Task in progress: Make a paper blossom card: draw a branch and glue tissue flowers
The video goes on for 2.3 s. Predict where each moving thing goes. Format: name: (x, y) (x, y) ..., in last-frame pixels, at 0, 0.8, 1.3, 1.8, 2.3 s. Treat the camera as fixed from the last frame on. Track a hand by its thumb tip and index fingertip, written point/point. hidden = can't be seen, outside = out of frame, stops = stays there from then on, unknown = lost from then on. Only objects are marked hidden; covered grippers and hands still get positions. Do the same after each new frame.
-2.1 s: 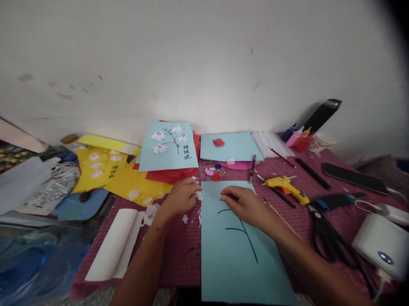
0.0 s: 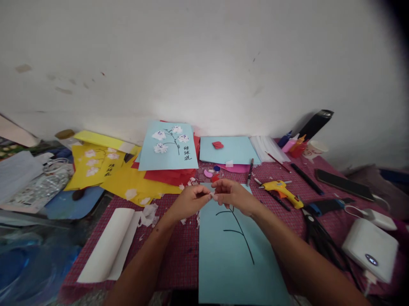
small white tissue petal: (213, 195) (235, 191) (234, 194) (229, 191) (221, 195)
left hand: (212, 196)/(211, 201) (215, 206)/(221, 207) (216, 208)/(221, 209) (221, 202)/(224, 198) (218, 196)/(221, 195)
right hand: (213, 198)/(212, 188) (239, 190)/(238, 193) (238, 193)/(235, 196) (231, 190)/(231, 193) (222, 198)/(221, 193)

